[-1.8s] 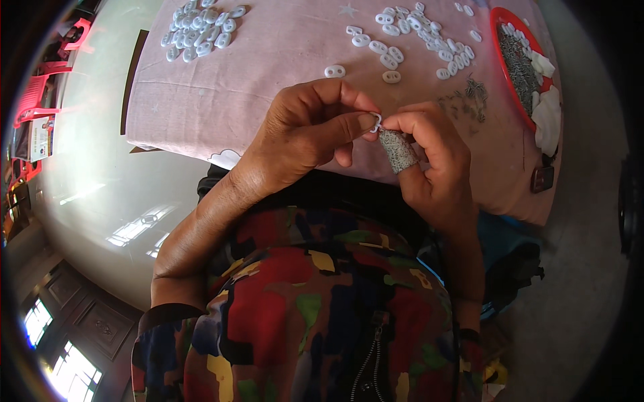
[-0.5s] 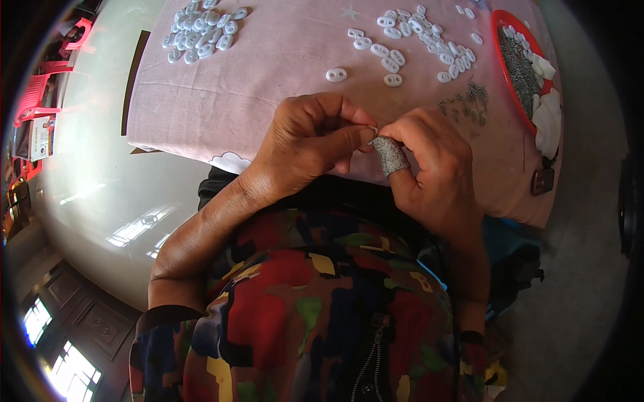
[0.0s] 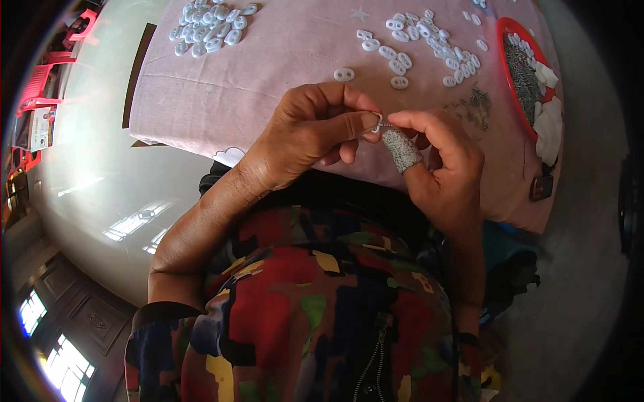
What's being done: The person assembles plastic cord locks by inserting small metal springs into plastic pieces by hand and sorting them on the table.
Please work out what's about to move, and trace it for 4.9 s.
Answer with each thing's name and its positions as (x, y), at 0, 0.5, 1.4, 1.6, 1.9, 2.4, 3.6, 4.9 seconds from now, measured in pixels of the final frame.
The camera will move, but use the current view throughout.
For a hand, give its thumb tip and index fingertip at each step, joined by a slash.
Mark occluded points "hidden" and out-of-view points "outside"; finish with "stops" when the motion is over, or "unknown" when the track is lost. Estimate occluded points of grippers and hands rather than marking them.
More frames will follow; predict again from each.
white plastic cord lock housing: (376, 123) (375, 124) (368, 123) (336, 95) (321, 83) (341, 96) (374, 124) (374, 127)
white oval two-hole plastic insert: (344, 74) (344, 74) (344, 74) (344, 74) (359, 90) (382, 117) (398, 131) (388, 132)
small metal spring: (385, 126) hidden hidden (346, 99) (331, 83) (351, 98) (383, 128) (380, 130)
left hand: (374, 118)/(376, 116) (372, 121)/(375, 117) (365, 119)/(369, 118) (329, 95)/(334, 92) (312, 76)/(320, 76) (335, 94)/(338, 92) (370, 125)/(371, 118) (369, 124)/(370, 120)
right hand: (408, 147)/(401, 123) (402, 143)/(395, 127) (394, 138)/(389, 123) (390, 95)/(374, 70) (373, 90)/(363, 86) (405, 131)/(398, 109) (414, 153)/(394, 118) (397, 145)/(391, 120)

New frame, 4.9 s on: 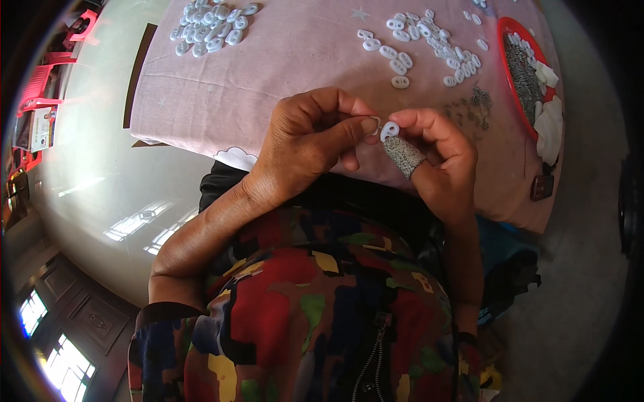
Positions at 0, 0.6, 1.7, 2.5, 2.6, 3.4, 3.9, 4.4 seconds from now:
white plastic cord lock housing: (375, 126) (376, 127) (376, 111) (385, 126) (386, 123) (389, 129) (392, 134) hidden
white oval two-hole plastic insert: (389, 131) (386, 127) (383, 108) (395, 125) (395, 121) (396, 129) (394, 134) hidden
left hand: (370, 123)/(371, 120) (369, 119)/(374, 122) (368, 106)/(375, 115) (381, 111)/(385, 126) (381, 108)/(385, 124) (385, 118)/(389, 131) (383, 125)/(385, 138) (382, 126)/(385, 135)
right hand: (398, 145)/(392, 119) (405, 145)/(390, 112) (396, 127)/(387, 94) (396, 143)/(395, 101) (395, 143)/(395, 100) (403, 141)/(394, 99) (405, 143)/(402, 128) (404, 140)/(402, 134)

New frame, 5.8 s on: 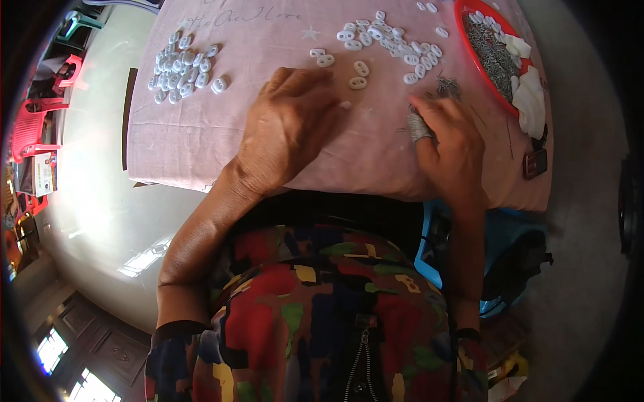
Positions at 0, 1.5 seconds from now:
white plastic cord lock housing: (317, 52) (338, 108)
right hand: (431, 130)/(416, 103) (413, 164)/(397, 139)

